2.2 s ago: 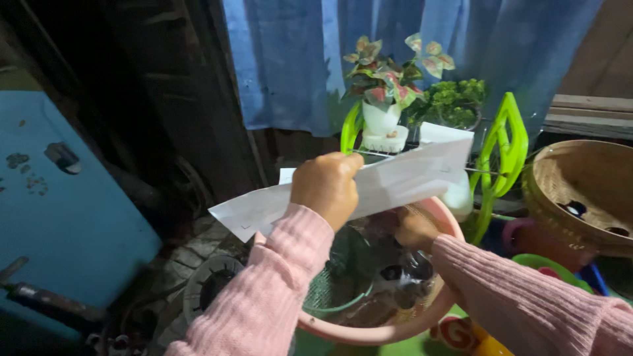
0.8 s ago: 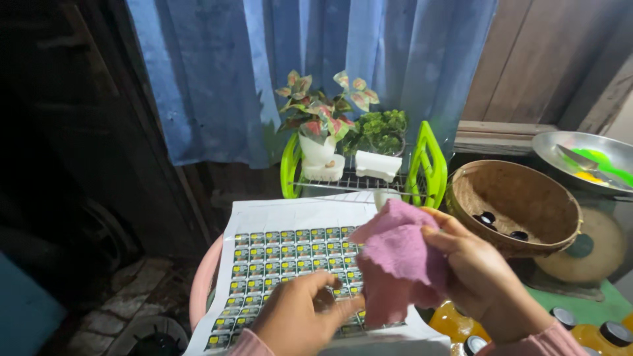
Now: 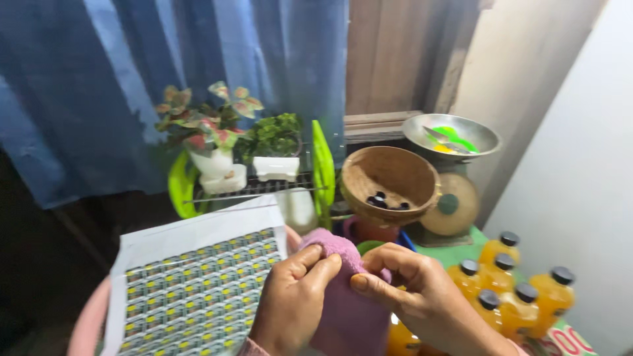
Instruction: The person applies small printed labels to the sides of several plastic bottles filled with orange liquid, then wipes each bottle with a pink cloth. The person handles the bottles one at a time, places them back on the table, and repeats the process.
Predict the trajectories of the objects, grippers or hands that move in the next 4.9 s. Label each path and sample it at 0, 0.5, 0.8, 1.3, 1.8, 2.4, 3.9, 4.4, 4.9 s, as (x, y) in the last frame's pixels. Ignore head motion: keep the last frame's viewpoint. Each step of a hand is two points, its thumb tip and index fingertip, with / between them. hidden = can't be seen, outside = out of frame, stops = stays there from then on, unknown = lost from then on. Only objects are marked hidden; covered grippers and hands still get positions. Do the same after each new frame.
pink and purple cloth: (341, 292) (572, 342) (615, 354) (573, 293) (617, 286) outside (620, 250) (584, 258) outside
black-capped bottle of orange liquid: (550, 299) (550, 299) (550, 299) (550, 299) (550, 299) (550, 299) (599, 275) (607, 253) (591, 227)
left hand: (339, 260)/(349, 267) (541, 315)/(558, 299) (599, 325)/(605, 319) (568, 268)/(569, 276) outside (591, 303)/(577, 299) (606, 221)/(590, 219) (586, 191)/(564, 190) (565, 192)/(597, 204)
right hand: (361, 283)/(363, 283) outside/(539, 298) outside/(597, 326) (617, 282)/(578, 280) outside/(605, 263) outside (630, 234)/(587, 251) outside/(583, 227) outside/(582, 200)

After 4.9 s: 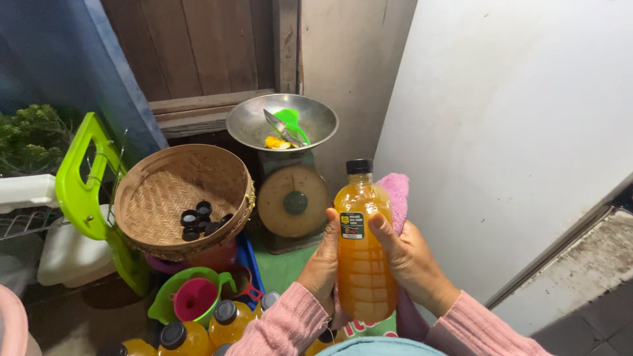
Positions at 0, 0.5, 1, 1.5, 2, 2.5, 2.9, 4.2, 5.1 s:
pink and purple cloth: (398, 227) (384, 192) (384, 217) (338, 191) (361, 194) (344, 174) (384, 188) (314, 208) (367, 217)
black-capped bottle of orange liquid: (365, 247) (351, 236) (334, 241) (335, 274) (344, 243) (343, 265) (358, 233) (322, 215) (353, 256)
left hand: (327, 212)/(373, 218) (345, 213)/(354, 199) (318, 204)/(343, 201) (330, 203)/(341, 189) (309, 195)/(341, 192) (311, 199)/(337, 197) (332, 204)/(336, 184) (307, 188)/(339, 181) (326, 227)/(353, 236)
right hand: (380, 218)/(354, 216) (371, 191)/(370, 200) (395, 168)/(382, 175) (321, 243)/(303, 208) (349, 194)/(346, 172) (329, 225)/(333, 181) (342, 208)/(365, 161) (322, 261)/(303, 225) (350, 187)/(342, 190)

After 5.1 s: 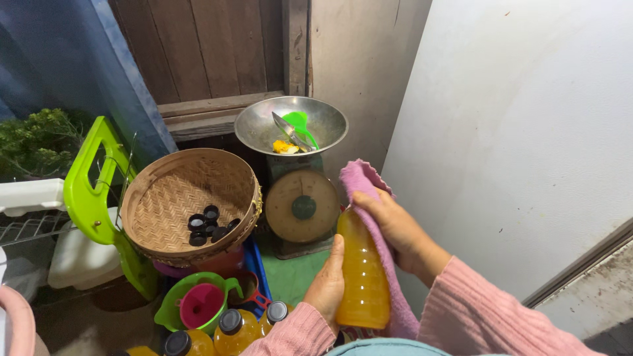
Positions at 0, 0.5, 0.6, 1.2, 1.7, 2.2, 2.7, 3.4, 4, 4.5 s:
pink and purple cloth: (378, 227) (398, 249) (399, 249) (333, 228) (373, 273) (377, 301) (427, 227) (424, 166) (359, 215) (354, 223)
black-capped bottle of orange liquid: (362, 267) (371, 268) (370, 267) (353, 246) (340, 228) (343, 232) (388, 252) (397, 201) (349, 236) (345, 240)
left hand: (335, 237)/(363, 246) (355, 244)/(369, 243) (354, 244)/(367, 243) (336, 237)/(350, 229) (364, 237)/(341, 216) (368, 248)/(338, 219) (402, 294)/(375, 233) (357, 323)/(344, 285) (329, 304)/(337, 292) (329, 305)/(336, 293)
right hand: (361, 196)/(353, 198) (383, 180)/(364, 194) (385, 182)/(359, 203) (339, 282)/(332, 232) (377, 233)/(353, 233) (378, 259)/(359, 277) (407, 208)/(400, 199) (409, 167)/(414, 158) (352, 220)/(356, 209) (348, 228)/(350, 213)

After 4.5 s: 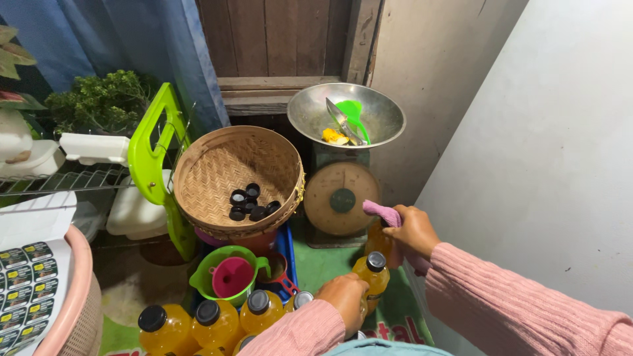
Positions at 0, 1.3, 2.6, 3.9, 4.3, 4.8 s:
pink and purple cloth: (393, 225) (335, 267) (375, 272) (349, 243) (367, 249) (369, 254)
black-capped bottle of orange liquid: (371, 277) (371, 285) (411, 244) (383, 252) (387, 231) (389, 238)
left hand: (358, 306)/(366, 295) (336, 224)/(333, 229) (393, 261)/(398, 227) (349, 208)/(358, 200) (365, 225)/(375, 220) (367, 224)/(382, 224)
right hand: (386, 230)/(390, 214) (372, 278)/(374, 254) (414, 173)/(416, 183) (403, 251)/(381, 221) (396, 245)/(398, 210) (407, 239)/(383, 220)

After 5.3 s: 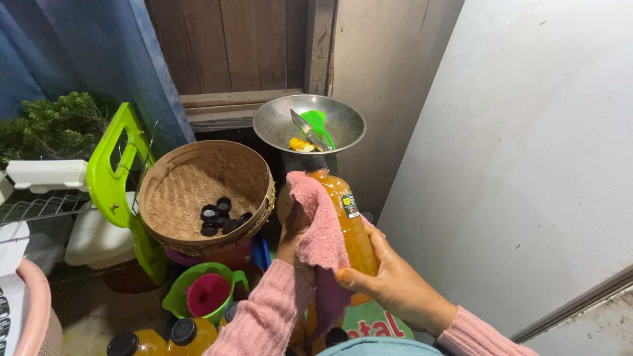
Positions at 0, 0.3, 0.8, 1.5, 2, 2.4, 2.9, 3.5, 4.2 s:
pink and purple cloth: (321, 242) (319, 237) (314, 225) (327, 239) (376, 251) (368, 266) (350, 227) (304, 215) (315, 218)
black-capped bottle of orange liquid: (346, 232) (344, 242) (341, 237) (348, 229) (361, 199) (369, 214) (375, 198) (327, 241) (327, 252)
left hand: (309, 174)/(322, 171) (299, 170)/(312, 165) (292, 170)/(303, 164) (335, 177)/(341, 168) (370, 234)/(352, 202) (366, 263)/(360, 222) (351, 236)/(352, 193) (301, 216)/(303, 208) (312, 218)/(306, 218)
right hand: (344, 270)/(349, 220) (378, 241)/(341, 243) (355, 262)/(343, 243) (376, 235)/(340, 243) (374, 240)/(381, 209) (395, 184)/(383, 185) (384, 163)/(386, 166) (325, 221)/(336, 211) (326, 226)/(335, 219)

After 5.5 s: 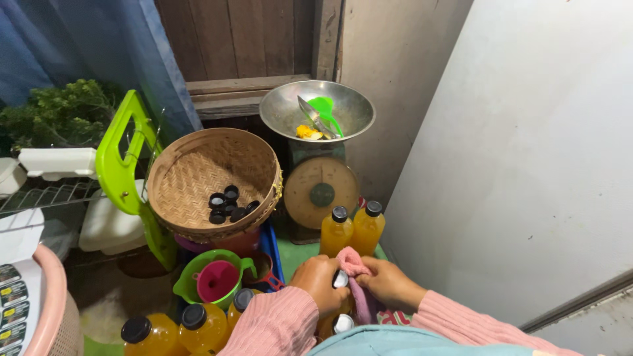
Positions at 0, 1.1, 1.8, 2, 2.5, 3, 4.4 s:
pink and purple cloth: (356, 277) (349, 275) (347, 273) (351, 293) (341, 284) (348, 281) (352, 276)
black-capped bottle of orange liquid: (336, 297) (334, 277) (333, 273) (336, 275) (330, 276) (333, 273) (333, 271)
left hand: (346, 290)/(340, 272) (350, 263)/(342, 243) (344, 263)/(336, 247) (351, 264)/(332, 251) (348, 266)/(336, 252) (351, 256)/(336, 244) (352, 246)/(322, 245)
right hand: (356, 275)/(350, 263) (351, 263)/(343, 243) (353, 262)/(345, 262) (351, 281)/(344, 286) (352, 278)/(344, 251) (359, 276)/(348, 255) (359, 263)/(350, 252)

